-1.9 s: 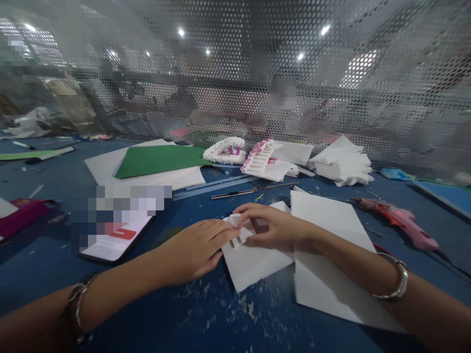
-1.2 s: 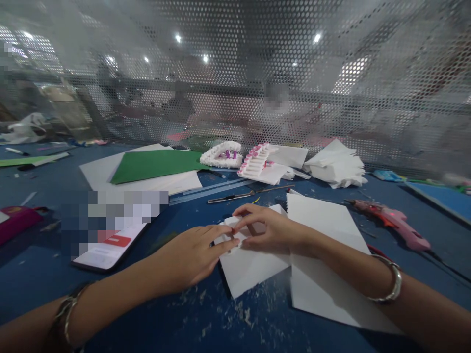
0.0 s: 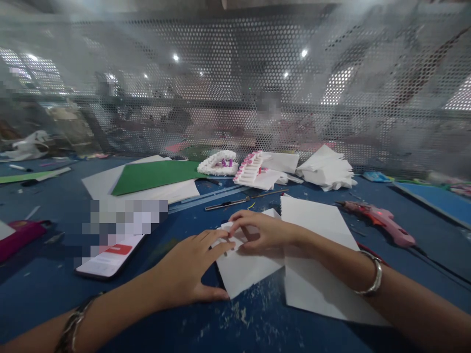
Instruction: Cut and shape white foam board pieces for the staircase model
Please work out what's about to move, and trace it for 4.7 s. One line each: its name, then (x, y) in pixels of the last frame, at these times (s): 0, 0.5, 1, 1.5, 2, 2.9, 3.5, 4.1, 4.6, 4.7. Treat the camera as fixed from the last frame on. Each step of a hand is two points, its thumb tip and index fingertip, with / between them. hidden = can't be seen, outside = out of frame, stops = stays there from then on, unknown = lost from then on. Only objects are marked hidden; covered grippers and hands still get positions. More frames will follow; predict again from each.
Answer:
left hand: (228, 302)/(235, 247) (229, 295)/(236, 246) (230, 295)/(235, 247) (229, 294)/(234, 246) (226, 292)/(234, 247) (224, 287)/(235, 249) (222, 284)/(230, 247) (223, 279)/(232, 245) (237, 304)/(229, 236) (234, 299)/(231, 239)

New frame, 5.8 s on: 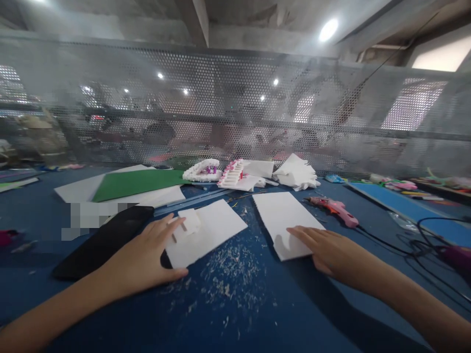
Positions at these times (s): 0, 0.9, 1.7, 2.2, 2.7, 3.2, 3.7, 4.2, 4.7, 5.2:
white foam base board with steps: (206, 228) (201, 212) (209, 211) stops
large white foam sheet: (287, 222) (263, 252) (260, 260) (244, 250) (242, 253) (225, 286) (224, 268) (273, 263) (265, 246) (262, 250)
small white foam rectangle: (191, 233) (190, 211) (189, 210) (190, 204) (205, 204) (260, 275) (272, 302) (257, 311) (230, 277) (229, 277)
left hand: (181, 266)/(181, 219) (183, 230)/(183, 206) (195, 206)/(204, 210) (185, 213)/(190, 192) (204, 213)/(216, 185) (260, 305)/(265, 257) (268, 335)/(271, 292) (244, 346)/(261, 301) (225, 306)/(229, 268) (223, 307)/(224, 269)
right hand: (320, 253)/(288, 235) (316, 293)/(296, 280) (319, 279)/(295, 280) (299, 245)/(276, 250) (281, 264)/(267, 239) (279, 252)/(267, 234) (266, 253)/(250, 231) (290, 226)/(279, 230) (269, 211)/(262, 217) (272, 221)/(261, 218)

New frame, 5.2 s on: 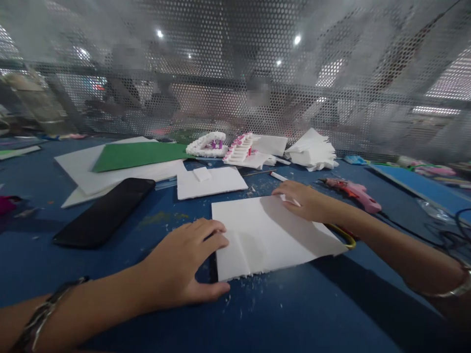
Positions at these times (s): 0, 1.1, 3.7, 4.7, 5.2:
large white foam sheet: (269, 231) (267, 231) (280, 228) (260, 173) (260, 88)
small white foam rectangle: (232, 257) (228, 252) hidden (207, 203) (215, 155)
scissors with yellow and red handles: (337, 232) (337, 232) (363, 199) (367, 151) (325, 213)
left hand: (225, 286)/(226, 249) (219, 272)/(228, 243) unknown
right hand: (282, 202)/(270, 198) (292, 181)/(286, 183) (338, 201)/(340, 209) (343, 144)/(342, 170) (305, 222)/(305, 221)

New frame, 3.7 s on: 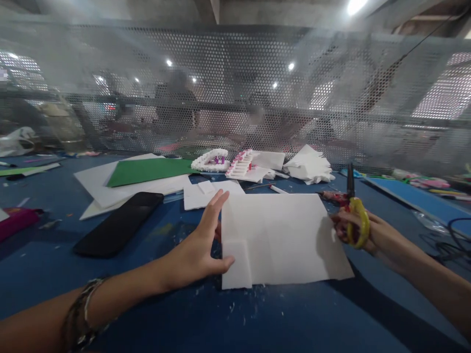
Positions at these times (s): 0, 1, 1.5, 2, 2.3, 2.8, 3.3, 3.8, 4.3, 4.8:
large white foam sheet: (280, 238) (259, 187) (257, 120) (304, 143) (303, 142) (311, 147) (321, 152) (308, 154) stops
small white foam rectangle: hidden (213, 213) (221, 172) (262, 206) (260, 197) (259, 196) (262, 204) (262, 205) (263, 209) (260, 210)
scissors with yellow and red handles: (352, 210) (341, 167) (320, 221) (302, 243) (298, 239) (305, 238) (309, 242) (305, 243) stops
right hand: (332, 212)/(335, 220) (328, 162)/(330, 184) (299, 229)/(301, 229) (295, 290)/(271, 227) (291, 273)/(273, 229) (312, 272)/(280, 252) (316, 269)/(303, 275) (299, 259)/(299, 271) (302, 268)/(293, 264) (291, 254)/(293, 270)

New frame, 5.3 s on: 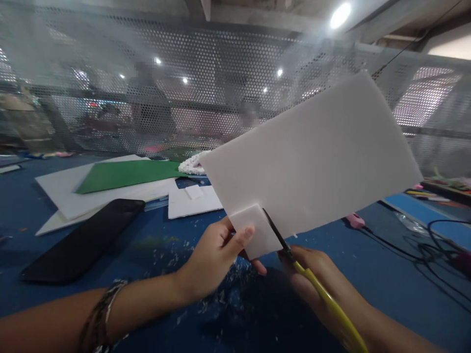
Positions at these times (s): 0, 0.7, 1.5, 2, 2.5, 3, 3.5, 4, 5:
large white foam sheet: (313, 162) (306, 163) (345, 160) (325, 154) (310, 157) (315, 154) (307, 161) (299, 171) (295, 175)
small white foam rectangle: (255, 230) (255, 232) (258, 239) (260, 234) (256, 236) (259, 239) (259, 241) (256, 238) (248, 220)
scissors with yellow and red handles: (299, 268) (300, 266) (302, 273) (304, 267) (297, 264) (299, 265) (302, 267) (299, 265) (289, 252)
left hand: (258, 224)/(271, 225) (256, 225)/(270, 229) (259, 240)/(270, 257) (262, 229)/(278, 234) (259, 231)/(269, 243) (261, 235)/(272, 239) (262, 237)/(273, 246) (258, 232)/(268, 239) (245, 211)/(250, 221)
right hand: (284, 276)/(284, 282) (278, 268)/(292, 284) (280, 277)/(281, 274) (280, 266)/(289, 279) (274, 268)/(288, 278) (275, 260)/(287, 273) (273, 263)/(293, 284) (271, 269)/(292, 283) (288, 271)/(281, 279)

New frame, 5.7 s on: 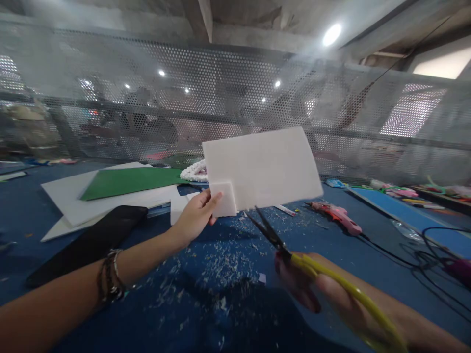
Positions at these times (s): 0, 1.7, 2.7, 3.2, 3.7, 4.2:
large white foam sheet: (263, 170) (245, 189) (216, 243) (214, 240) (201, 215) (201, 219)
small white foam rectangle: (223, 199) (207, 182) (264, 192) (264, 211) (275, 227) (272, 231)
scissors with yellow and red handles: (300, 263) hidden (287, 187) (295, 208) (296, 216) (299, 256)
left hand: (226, 193)/(227, 197) (211, 177)/(206, 188) (269, 192)/(273, 195) (247, 197)/(232, 209) (237, 184)/(216, 192) (238, 185)/(220, 191)

